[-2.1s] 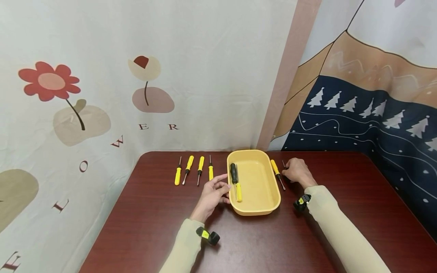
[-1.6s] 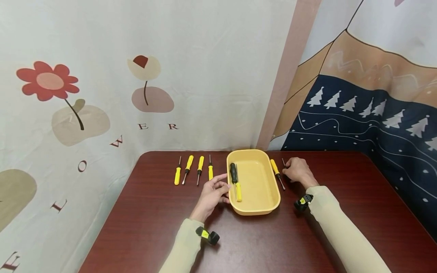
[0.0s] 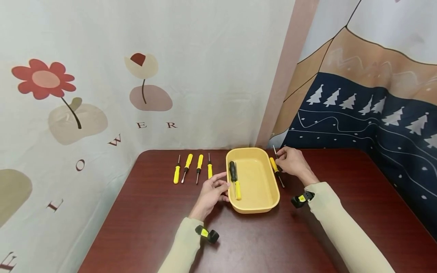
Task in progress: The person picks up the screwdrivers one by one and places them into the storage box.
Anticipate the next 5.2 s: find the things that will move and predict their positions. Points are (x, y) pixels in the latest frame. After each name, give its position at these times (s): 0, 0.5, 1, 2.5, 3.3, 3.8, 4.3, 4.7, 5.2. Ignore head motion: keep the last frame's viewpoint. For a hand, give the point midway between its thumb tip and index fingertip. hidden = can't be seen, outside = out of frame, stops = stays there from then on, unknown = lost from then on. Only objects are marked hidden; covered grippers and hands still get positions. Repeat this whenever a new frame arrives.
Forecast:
small black-handled screwdriver: (278, 159) (271, 159) (263, 161) (248, 169) (241, 172) stops
right hand: (272, 158) (265, 157) (256, 159) (241, 168) (237, 173) (234, 175) (233, 174) (233, 171) (233, 166)

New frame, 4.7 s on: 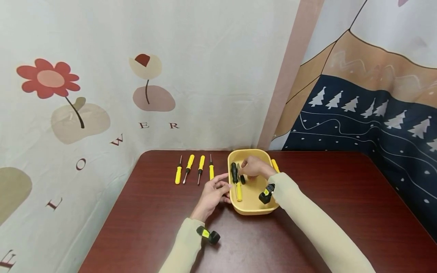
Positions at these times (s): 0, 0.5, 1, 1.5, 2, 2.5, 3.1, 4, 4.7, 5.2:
right hand: (235, 172) (234, 168) (238, 163) (246, 160) (256, 154) (266, 149) (270, 158) (269, 164) (270, 161) (269, 155)

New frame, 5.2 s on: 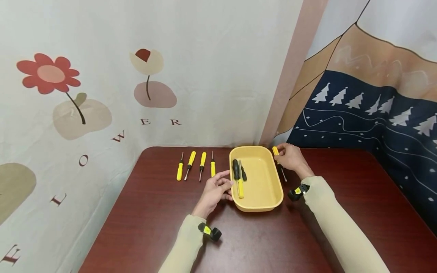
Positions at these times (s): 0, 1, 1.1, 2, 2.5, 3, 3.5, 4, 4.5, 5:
yellow screwdriver with black collar: (279, 162) (273, 158) (272, 158) (259, 167) (254, 170) (250, 172) stops
right hand: (271, 153) (264, 146) (262, 147) (250, 156) (246, 161) (244, 164) (242, 165) (240, 166) (239, 167) (237, 160)

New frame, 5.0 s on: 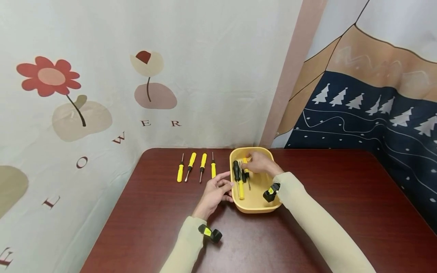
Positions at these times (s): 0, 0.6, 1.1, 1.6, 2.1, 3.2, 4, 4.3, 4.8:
left hand: (227, 178) (227, 178) (227, 178) (227, 178) (226, 178) (218, 172) (202, 161) (196, 159) (183, 156)
right hand: (238, 161) (236, 158) (245, 156) (261, 153) (270, 162) (269, 171) stops

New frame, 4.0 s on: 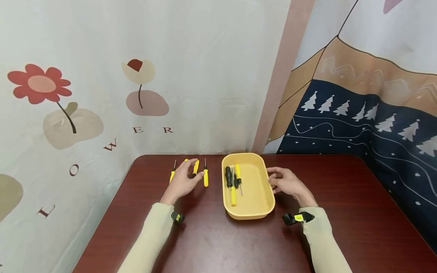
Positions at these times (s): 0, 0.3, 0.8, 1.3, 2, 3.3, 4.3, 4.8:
yellow screwdriver with black collar: (173, 173) (173, 173) (173, 173) (174, 175) (174, 175) (177, 172) (192, 169) (200, 169)
left hand: (194, 167) (188, 164) (175, 162) (171, 166) (168, 169) (170, 166) (186, 164) (194, 164)

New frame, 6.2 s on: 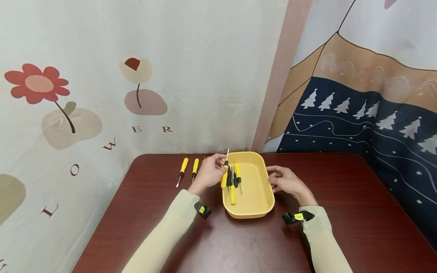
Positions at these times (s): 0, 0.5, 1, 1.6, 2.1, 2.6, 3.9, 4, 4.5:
yellow screwdriver with black collar: (225, 169) (232, 173) (238, 177) (244, 180) (246, 184) (246, 187) (245, 183) stops
left hand: (221, 162) (228, 165) (233, 169) (238, 172) (245, 176) (245, 176) (243, 173) (243, 172) (251, 162)

